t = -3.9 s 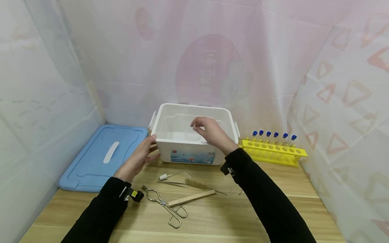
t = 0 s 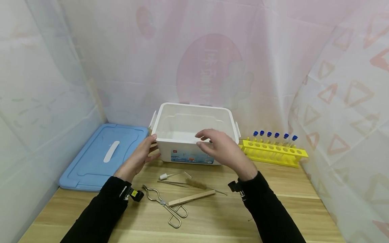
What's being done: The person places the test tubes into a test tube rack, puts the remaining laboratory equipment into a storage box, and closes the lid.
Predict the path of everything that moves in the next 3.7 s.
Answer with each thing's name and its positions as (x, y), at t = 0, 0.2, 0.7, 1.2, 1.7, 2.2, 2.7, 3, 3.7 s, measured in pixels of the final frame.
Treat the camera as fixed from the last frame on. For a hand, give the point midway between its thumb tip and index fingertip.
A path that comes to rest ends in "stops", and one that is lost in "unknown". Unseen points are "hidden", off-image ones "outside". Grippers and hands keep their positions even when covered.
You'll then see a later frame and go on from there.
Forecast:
wooden test tube clamp: (191, 198) (191, 198) (191, 198) (191, 198) (191, 198) (187, 199) (188, 196) (184, 184) (184, 152)
right hand: (192, 141) (192, 145) (191, 158) (186, 170) (182, 183) (180, 196) (181, 195) (182, 183) (179, 153)

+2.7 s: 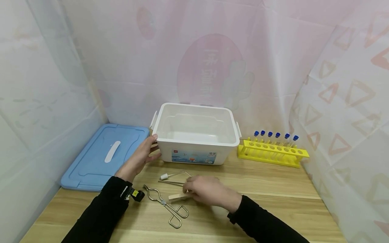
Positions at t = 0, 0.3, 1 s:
wooden test tube clamp: (188, 196) (185, 184) (185, 152)
right hand: (182, 195) (183, 183) (179, 153)

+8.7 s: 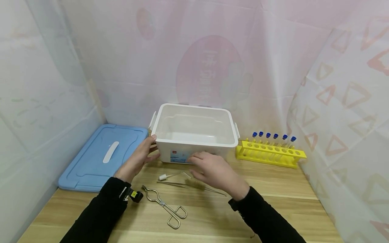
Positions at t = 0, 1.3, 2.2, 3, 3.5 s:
test tube brush with wire handle: (204, 187) (195, 184) (195, 174) (197, 146) (196, 129)
right hand: (184, 167) (190, 184) (191, 179) (190, 147) (187, 131)

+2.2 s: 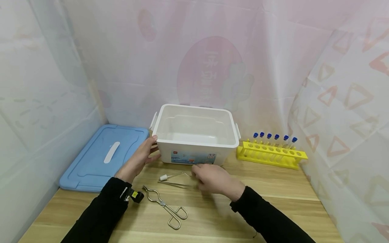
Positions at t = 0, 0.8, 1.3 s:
test tube brush with wire handle: (196, 174) (198, 146) (197, 130)
right hand: (192, 179) (191, 147) (188, 131)

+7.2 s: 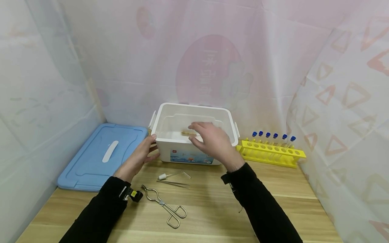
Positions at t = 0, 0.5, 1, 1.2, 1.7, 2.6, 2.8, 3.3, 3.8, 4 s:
metal tweezers: (172, 183) (172, 183) (172, 183) (172, 183) (172, 183) (172, 183) (161, 183) (168, 187) (170, 170) (172, 160)
right hand: (184, 133) (180, 144) (174, 157) (172, 161) (167, 172) (162, 184) (160, 184) (167, 185) (169, 171) (172, 163)

